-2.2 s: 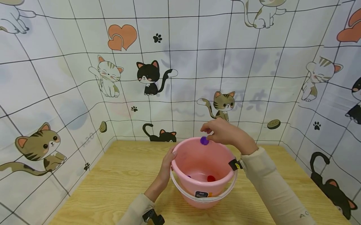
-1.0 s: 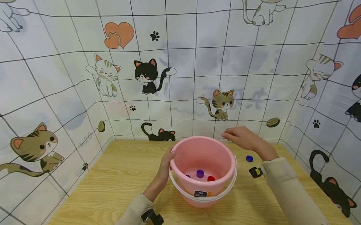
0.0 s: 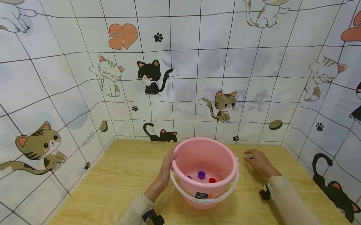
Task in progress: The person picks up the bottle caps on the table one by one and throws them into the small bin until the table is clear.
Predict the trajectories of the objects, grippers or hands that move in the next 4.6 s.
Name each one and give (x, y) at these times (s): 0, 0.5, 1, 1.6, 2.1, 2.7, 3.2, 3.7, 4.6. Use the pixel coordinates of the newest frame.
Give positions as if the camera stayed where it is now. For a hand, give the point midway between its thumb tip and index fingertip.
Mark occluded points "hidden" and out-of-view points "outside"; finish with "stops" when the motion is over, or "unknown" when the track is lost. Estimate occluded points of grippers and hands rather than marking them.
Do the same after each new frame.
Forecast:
blue bottle cap: (252, 159) (252, 159) (252, 162) (252, 169) (252, 173) (252, 175) (252, 176) (252, 176) (252, 171)
right hand: (246, 156) (249, 159) (250, 163) (253, 170) (253, 175) (253, 177) (253, 177) (255, 177) (253, 173)

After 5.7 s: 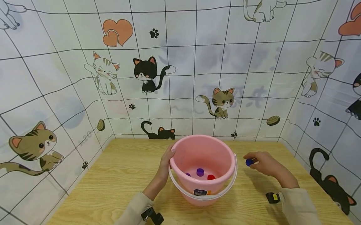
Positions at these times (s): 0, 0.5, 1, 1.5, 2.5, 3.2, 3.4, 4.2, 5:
blue bottle cap: (249, 162) (249, 160) (248, 159) (247, 158) (247, 155) (246, 154) (246, 154) (245, 151) (238, 143)
right hand: (249, 164) (249, 163) (248, 161) (247, 159) (247, 157) (245, 156) (245, 156) (244, 153) (237, 144)

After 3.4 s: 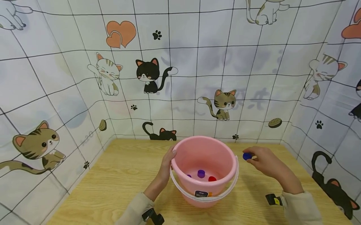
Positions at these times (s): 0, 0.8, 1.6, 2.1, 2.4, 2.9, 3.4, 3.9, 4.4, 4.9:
blue bottle cap: (248, 156) (246, 153) (240, 144) (232, 139) (229, 137) (223, 133) (216, 130) (211, 130) (208, 131) (208, 131)
right hand: (246, 158) (246, 155) (239, 146) (232, 141) (229, 138) (222, 135) (217, 131) (210, 132) stops

